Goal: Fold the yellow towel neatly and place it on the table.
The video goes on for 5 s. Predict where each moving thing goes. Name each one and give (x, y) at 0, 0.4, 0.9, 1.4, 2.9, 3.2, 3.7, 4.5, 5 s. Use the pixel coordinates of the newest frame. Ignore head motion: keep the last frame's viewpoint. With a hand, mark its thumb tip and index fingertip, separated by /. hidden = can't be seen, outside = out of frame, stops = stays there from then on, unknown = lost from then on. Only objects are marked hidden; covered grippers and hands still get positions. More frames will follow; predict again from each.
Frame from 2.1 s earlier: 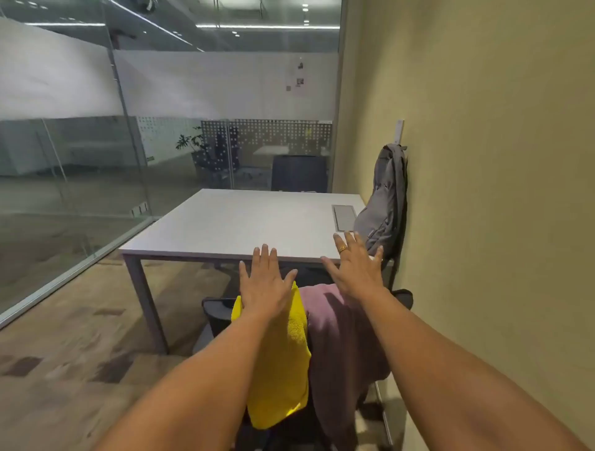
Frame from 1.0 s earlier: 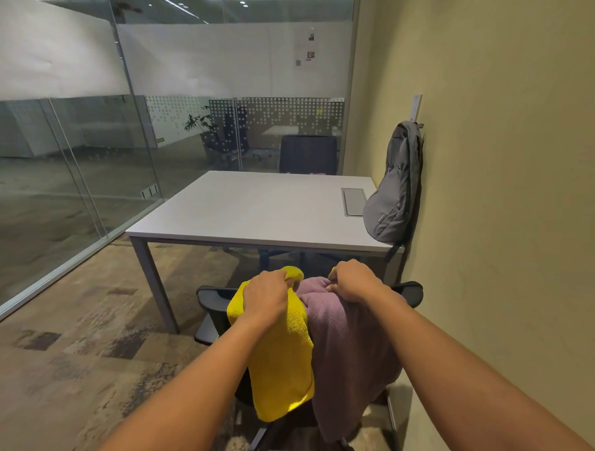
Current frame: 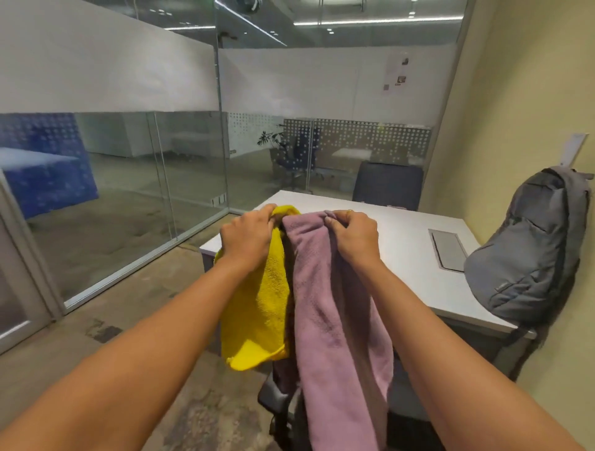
yellow towel: (258, 296) (187, 239) (208, 212) (238, 190) (274, 219) (271, 210) (271, 213) (279, 219) (283, 221)
purple garment with grey stripes: (337, 335) (233, 228) (238, 213) (261, 196) (296, 204) (295, 201) (298, 201) (325, 207) (337, 205)
left hand: (276, 212)/(276, 203) (212, 185)/(213, 185) (228, 175)/(229, 177) (252, 164)/(253, 166) (274, 229)/(278, 220) (285, 209)/(288, 212) (289, 212)/(290, 217) (292, 217)/(296, 216) (292, 220)/(293, 215)
right hand: (326, 216)/(327, 212) (263, 188)/(268, 188) (269, 180)/(274, 179) (289, 170)/(294, 171) (291, 219)/(302, 217) (293, 204)/(293, 207) (287, 203)/(290, 206) (320, 222)/(326, 221) (331, 223)/(335, 221)

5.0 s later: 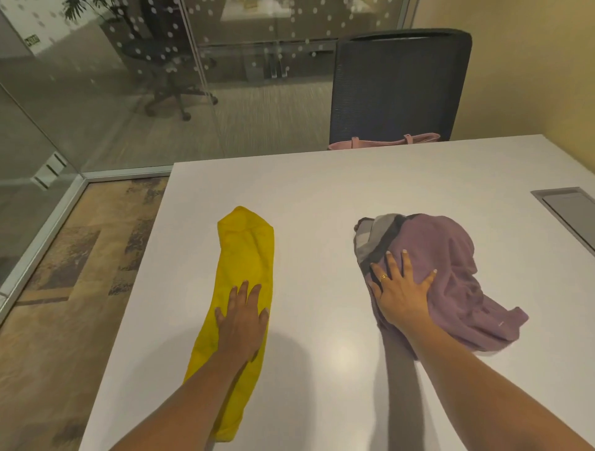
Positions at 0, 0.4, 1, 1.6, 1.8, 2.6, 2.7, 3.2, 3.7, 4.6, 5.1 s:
yellow towel: (238, 307) (275, 290) (283, 303) (279, 316) (272, 311) (240, 249) (239, 226) (254, 145) (267, 305) (266, 308) (265, 286)
purple garment with grey stripes: (432, 282) (481, 288) stops
left hand: (265, 304)/(257, 278) (283, 311)/(301, 289) (282, 312)/(288, 309) (297, 278)/(300, 260) (258, 253)/(258, 251) (171, 185)/(170, 185) (159, 153)/(158, 152) (105, 131)/(92, 136) (181, 373)/(173, 382) (168, 292)/(157, 303) (190, 238)/(186, 242)
right hand: (372, 279)/(371, 260) (418, 287)/(419, 263) (327, 283)/(342, 271) (296, 281)/(301, 271) (319, 298)/(321, 291) (359, 174)/(357, 176) (368, 141)/(365, 139) (391, 113)/(394, 94) (373, 349)/(374, 342) (360, 269)/(361, 274) (332, 230)/(334, 232)

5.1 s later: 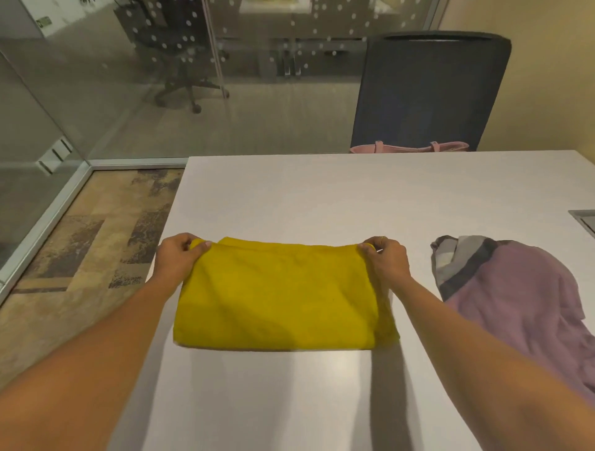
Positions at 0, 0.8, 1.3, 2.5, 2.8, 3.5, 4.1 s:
yellow towel: (286, 298) (309, 331) (325, 409) (337, 413) (338, 413) (317, 395) (319, 390)
left hand: (209, 240)/(203, 245) (250, 282)/(253, 270) (240, 360)/(226, 364) (219, 385)/(219, 362) (218, 385)/(215, 364) (203, 363)/(206, 351) (202, 361)/(205, 352)
right hand: (361, 242)/(362, 243) (376, 272)/(379, 268) (383, 308)/(382, 297) (222, 378)/(226, 371) (222, 370)/(227, 364) (397, 308)/(395, 299) (384, 292)/(383, 292)

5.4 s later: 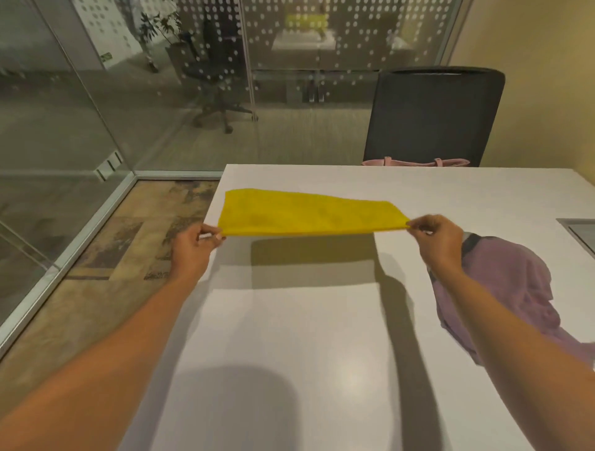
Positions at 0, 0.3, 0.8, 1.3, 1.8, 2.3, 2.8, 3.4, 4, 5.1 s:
yellow towel: (307, 214) (313, 283) (311, 288) (313, 288) (313, 288) (313, 288) (313, 288) (313, 288) (312, 304) (258, 302)
left hand: (217, 238)/(220, 235) (226, 319)/(230, 318) (241, 289)/(240, 297) (304, 291)/(301, 277) (294, 296)/(273, 282) (298, 274)/(296, 254) (291, 275)/(266, 251) (258, 287)/(242, 269) (266, 300)/(257, 288) (226, 288)/(215, 269)
right hand: (410, 227)/(409, 223) (409, 315)/(400, 313) (378, 284)/(383, 291) (306, 283)/(305, 271) (339, 285)/(350, 267) (311, 268)/(311, 255) (319, 267)/(332, 248) (377, 282)/(397, 274) (385, 285)/(395, 285) (259, 322)/(265, 297)

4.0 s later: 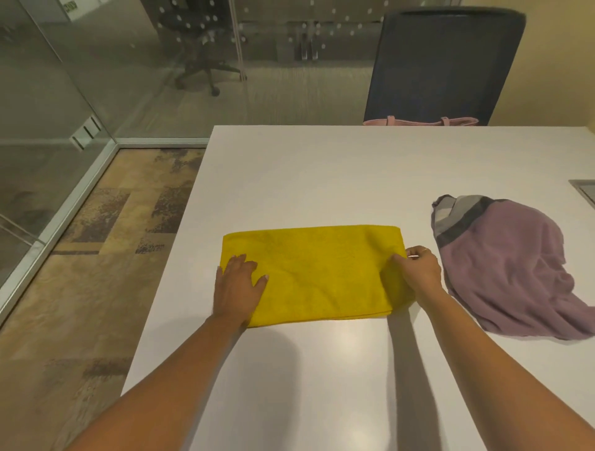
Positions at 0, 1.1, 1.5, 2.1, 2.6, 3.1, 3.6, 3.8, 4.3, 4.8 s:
yellow towel: (314, 274) (256, 273) (257, 280) (312, 295) (310, 288) (312, 289) (317, 284) (321, 285) (323, 278) (325, 296)
left hand: (265, 271)/(254, 259) (220, 260)/(208, 239) (246, 266)/(243, 263) (274, 244)/(269, 255) (294, 235)/(291, 223) (304, 264)/(303, 255) (302, 265)/(295, 258) (300, 253)/(296, 223) (300, 234)/(299, 228) (284, 301)/(297, 284)
right hand: (392, 253)/(402, 253) (258, 294)/(263, 268) (262, 303)/(265, 274) (362, 257)/(357, 252) (358, 270)/(372, 272) (328, 267)/(334, 259) (321, 274)/(327, 253) (343, 248)/(343, 229) (350, 243)/(348, 231) (364, 308)/(356, 289)

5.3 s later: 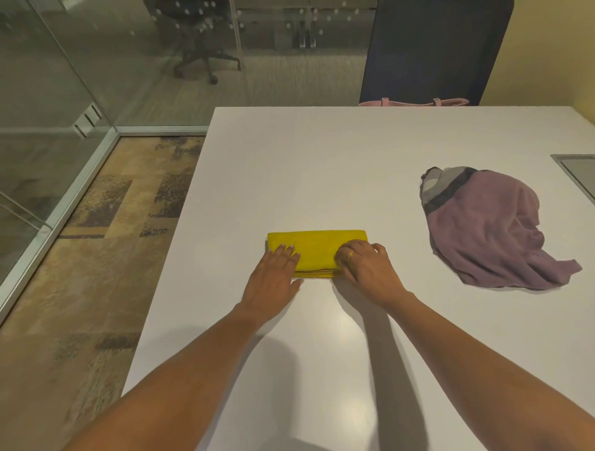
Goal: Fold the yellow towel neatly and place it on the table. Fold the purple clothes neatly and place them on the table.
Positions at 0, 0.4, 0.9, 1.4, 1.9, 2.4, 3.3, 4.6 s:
yellow towel: (317, 253) (313, 251) (292, 258) (291, 262) (246, 268) (194, 274) (183, 278) (183, 278)
purple garment with grey stripes: (489, 230) (489, 230) (489, 230) (489, 230) (489, 230) (489, 230) (489, 230) (401, 224)
left hand: (298, 287)/(291, 270) (305, 267)/(298, 249) (298, 270)/(284, 247) (301, 272)/(287, 250) (234, 283)/(236, 257) (178, 291)/(185, 264) (299, 276)/(299, 256) (361, 243)/(354, 224)
right hand: (341, 258)/(341, 263) (332, 255)/(334, 261) (318, 274)/(311, 262) (310, 285)/(303, 267) (254, 296)/(249, 279) (198, 308)/(196, 288) (325, 276)/(323, 261) (396, 260)/(376, 252)

